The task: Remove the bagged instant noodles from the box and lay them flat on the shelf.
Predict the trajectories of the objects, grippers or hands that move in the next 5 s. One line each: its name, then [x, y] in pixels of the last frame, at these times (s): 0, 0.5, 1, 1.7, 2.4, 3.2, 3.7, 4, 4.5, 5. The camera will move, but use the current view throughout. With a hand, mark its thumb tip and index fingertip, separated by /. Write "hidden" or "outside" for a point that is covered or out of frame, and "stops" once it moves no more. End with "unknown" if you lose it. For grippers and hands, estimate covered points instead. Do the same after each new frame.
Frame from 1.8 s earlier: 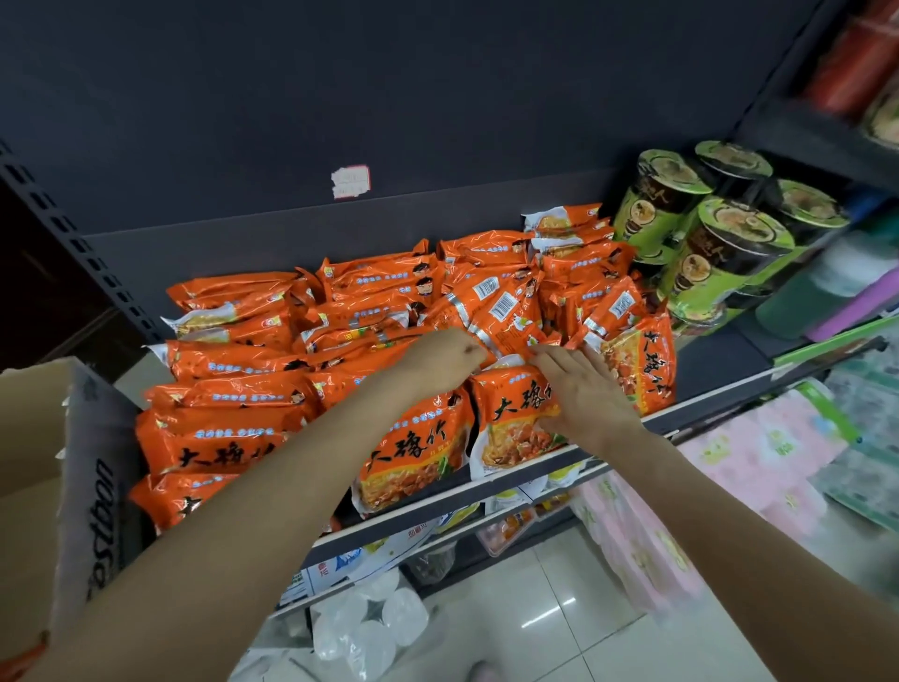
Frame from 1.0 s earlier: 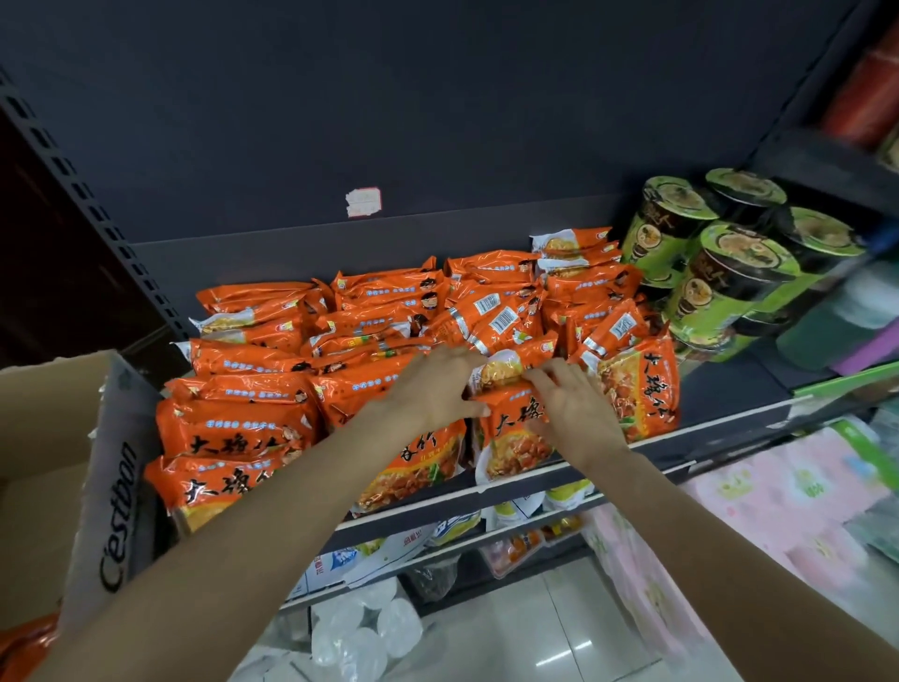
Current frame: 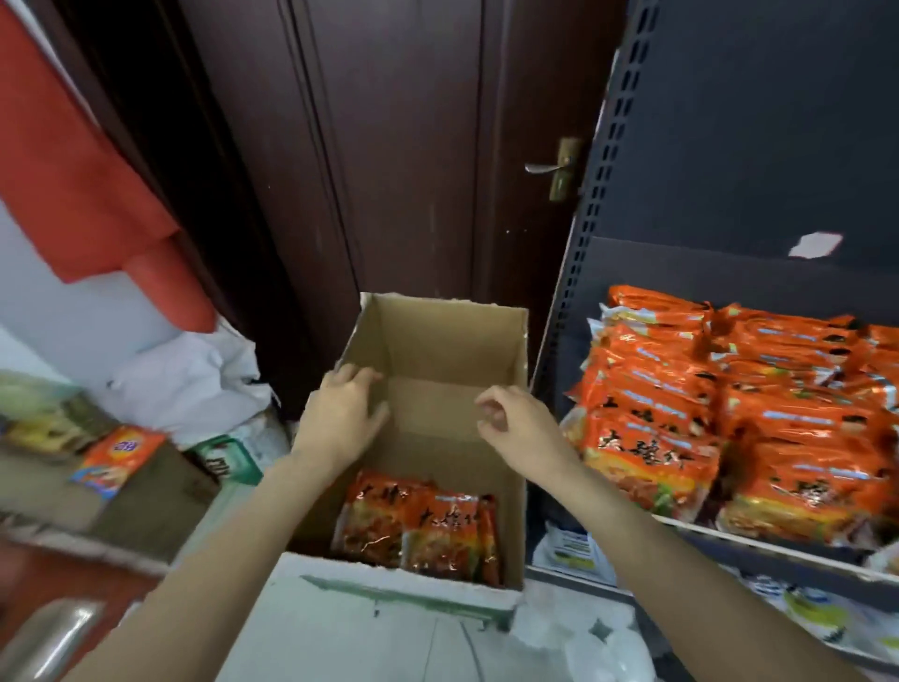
orange instant noodle bag: [377, 519] [377, 519] [377, 519] [371, 517] [367, 449] [738, 377] outside outside outside outside
orange instant noodle bag: [444, 534] [444, 534] [430, 541] [425, 526] [418, 467] [818, 423] outside outside outside outside
left hand: [382, 402]/[376, 376] [319, 425]/[321, 390] [317, 424]/[320, 389] [318, 425]/[320, 389] [327, 405]/[322, 368] [714, 339]/[707, 320] outside outside outside outside
right hand: [477, 418]/[474, 399] [405, 491]/[416, 448] [429, 493]/[423, 494] [409, 476]/[420, 460] [413, 430]/[412, 427] [878, 376]/[876, 367] outside outside outside outside

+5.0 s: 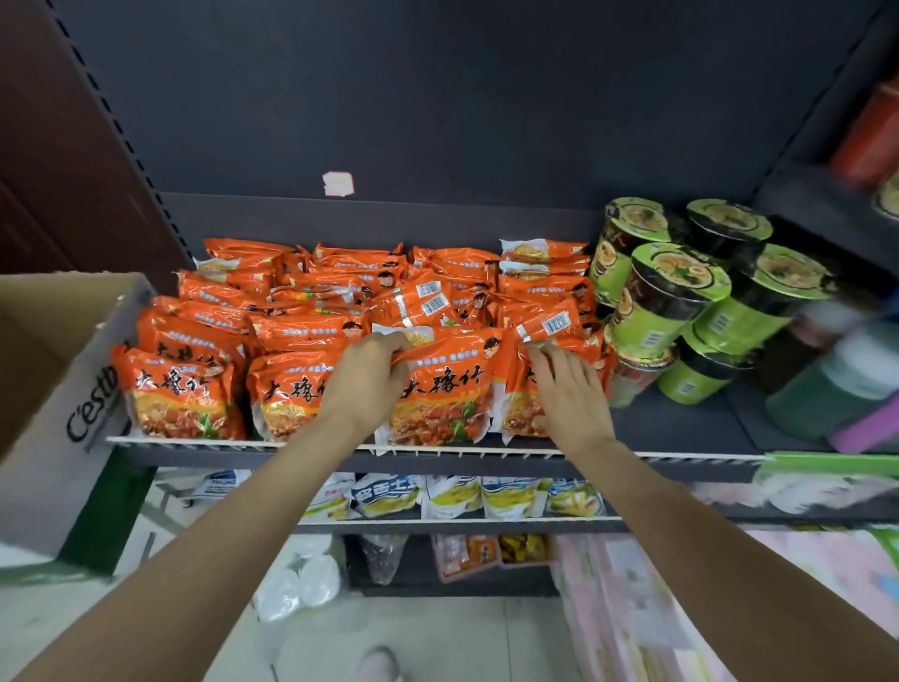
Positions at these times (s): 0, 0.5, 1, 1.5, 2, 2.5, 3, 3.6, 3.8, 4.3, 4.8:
orange instant noodle bag: [441, 391] [428, 402] [425, 392] [422, 404] [423, 396] stops
orange instant noodle bag: [545, 389] [567, 419] stops
row of orange instant noodle bags: [204, 337] [204, 337] [204, 337] [204, 337] [204, 337] [204, 337] [204, 337] [204, 337] [204, 337] [207, 340] [220, 319]
left hand: [409, 356]/[409, 354] [397, 366]/[399, 366] [391, 388]/[396, 336] [388, 393]/[394, 338] [226, 306]/[234, 291] [176, 275]/[199, 253] [192, 273]/[202, 253] [189, 281]/[196, 255] [163, 305]/[184, 266] [156, 388]/[178, 314] [180, 358]/[185, 301]
right hand: [542, 432]/[535, 354] [455, 405]/[457, 332] [451, 378]/[459, 335] [433, 392]/[439, 347] [304, 323]/[304, 295] [230, 278]/[238, 245] [256, 273]/[263, 254] [221, 283]/[237, 248] [194, 293]/[217, 261] [180, 403]/[197, 307] [207, 361]/[210, 286]

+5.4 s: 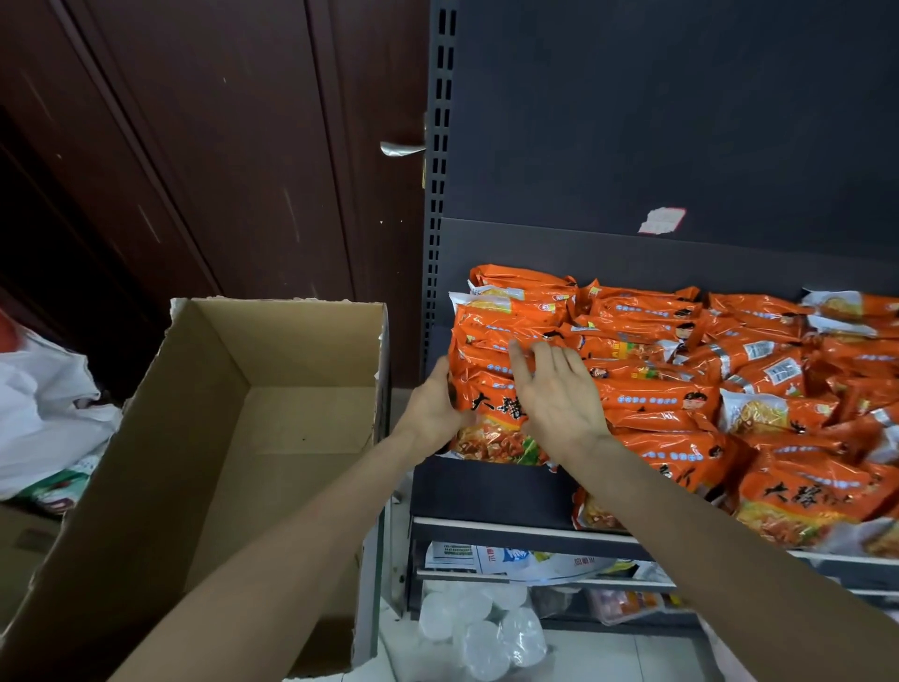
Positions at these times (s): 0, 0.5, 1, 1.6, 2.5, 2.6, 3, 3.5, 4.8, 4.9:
left hand: [487, 415]/[466, 361] [474, 333]/[468, 285] [506, 304]/[498, 275] [453, 282]/[467, 289] [473, 290]/[465, 308] [477, 299]/[470, 296] [446, 303]/[440, 314] [433, 314]/[437, 331] [476, 293]/[478, 284] [477, 292]/[476, 287]
right hand: [541, 438]/[527, 350] [522, 372]/[542, 303] [545, 311]/[546, 266] [549, 300]/[536, 269] [542, 280]/[535, 271] [533, 290]/[531, 273] [544, 308]/[529, 296] [549, 301]/[535, 292] [539, 326]/[539, 285] [535, 325]/[531, 287]

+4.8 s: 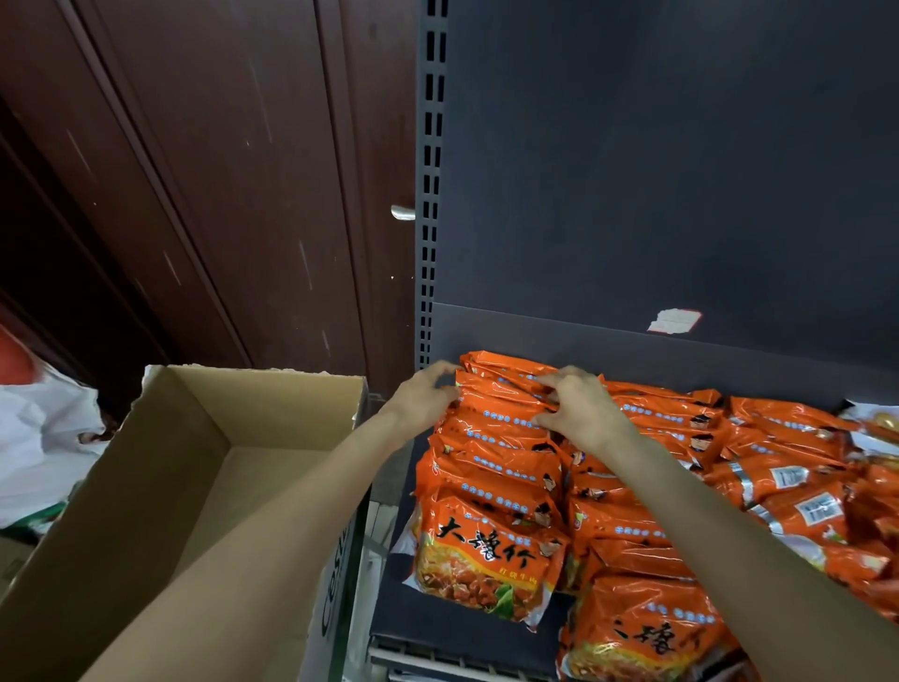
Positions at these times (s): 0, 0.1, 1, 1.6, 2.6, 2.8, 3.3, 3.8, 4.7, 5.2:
row of orange instant noodle bags: [492, 472] [493, 472] [492, 483] [498, 474] [497, 470] [490, 467] [488, 472] [484, 470] [476, 461] [475, 468]
left hand: [464, 384]/[469, 372] [464, 384]/[466, 375] [450, 549]/[465, 451] [460, 546]/[463, 455] [459, 399]/[445, 356] [449, 402]/[438, 352] [471, 517]/[470, 408] [453, 522]/[463, 410] [443, 534]/[461, 439] [473, 557]/[485, 444]
right hand: [532, 424]/[537, 375] [528, 422]/[527, 376] [499, 565]/[494, 443] [516, 541]/[516, 454] [496, 433]/[541, 366] [484, 427]/[514, 364] [489, 501]/[505, 406] [492, 533]/[500, 411] [494, 516]/[509, 417] [501, 544]/[539, 428]

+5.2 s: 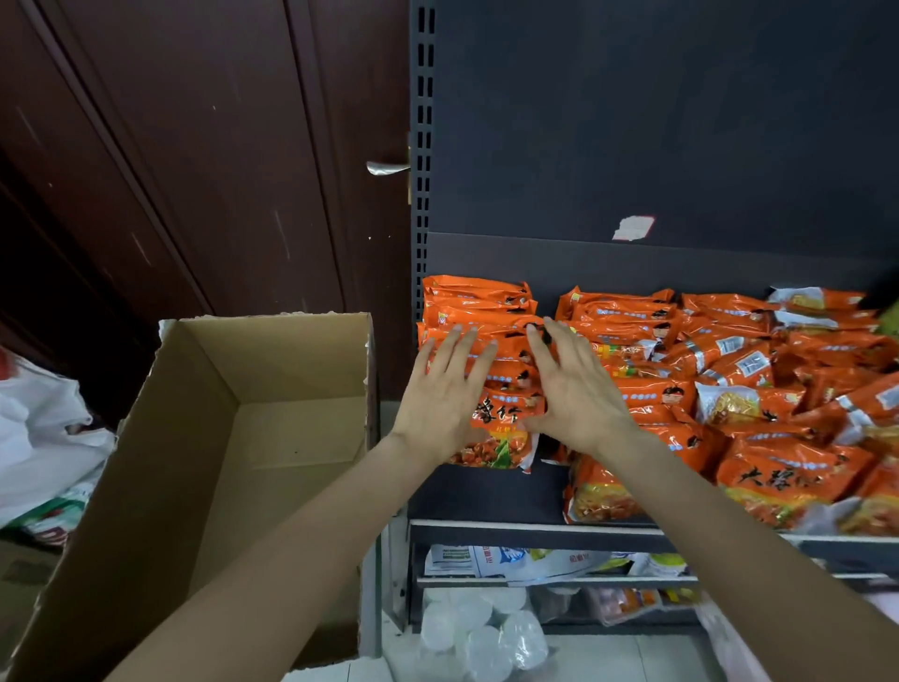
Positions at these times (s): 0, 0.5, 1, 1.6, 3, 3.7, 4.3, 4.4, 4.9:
row of orange instant noodle bags: [625, 394] [625, 394] [604, 402] [603, 402] [604, 392] [616, 385] [599, 390] stops
left hand: [491, 432]/[491, 338] [576, 331]/[575, 312] [570, 314]/[582, 295] [568, 305]/[568, 290] [593, 442]/[598, 363] [581, 336]/[583, 316] [576, 340]/[588, 337] [577, 344]/[589, 339] [555, 328]/[558, 321]
right hand: [513, 416]/[534, 318] [664, 349]/[667, 316] [654, 323]/[638, 289] [627, 317]/[612, 282] [622, 448]/[629, 362] [657, 355]/[663, 311] [643, 317]/[629, 307] [652, 315]/[634, 296] [636, 331]/[633, 335]

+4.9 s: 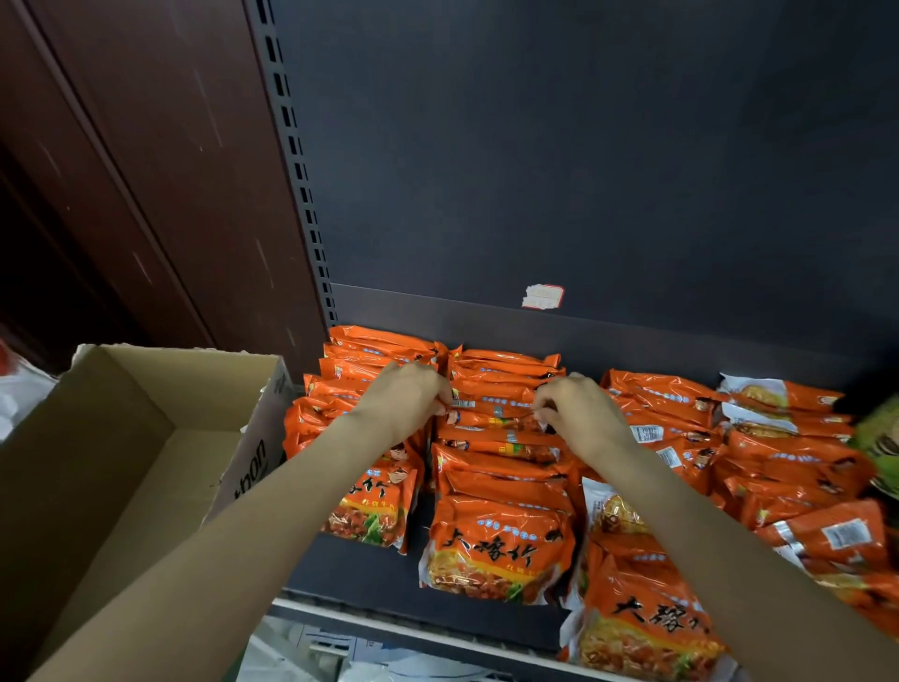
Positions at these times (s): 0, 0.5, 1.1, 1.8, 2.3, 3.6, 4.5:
left hand: [442, 397]/[453, 388] [471, 385]/[479, 387] [462, 420]/[460, 407] [460, 395]/[464, 400] [472, 402]/[491, 393] [408, 428]/[413, 393] [452, 420]/[472, 429]
right hand: [537, 410]/[532, 414] [518, 414]/[516, 389] [523, 413]/[530, 418] [632, 446]/[620, 453] [548, 422]/[554, 430] [493, 435]/[498, 413] [532, 441]/[522, 387]

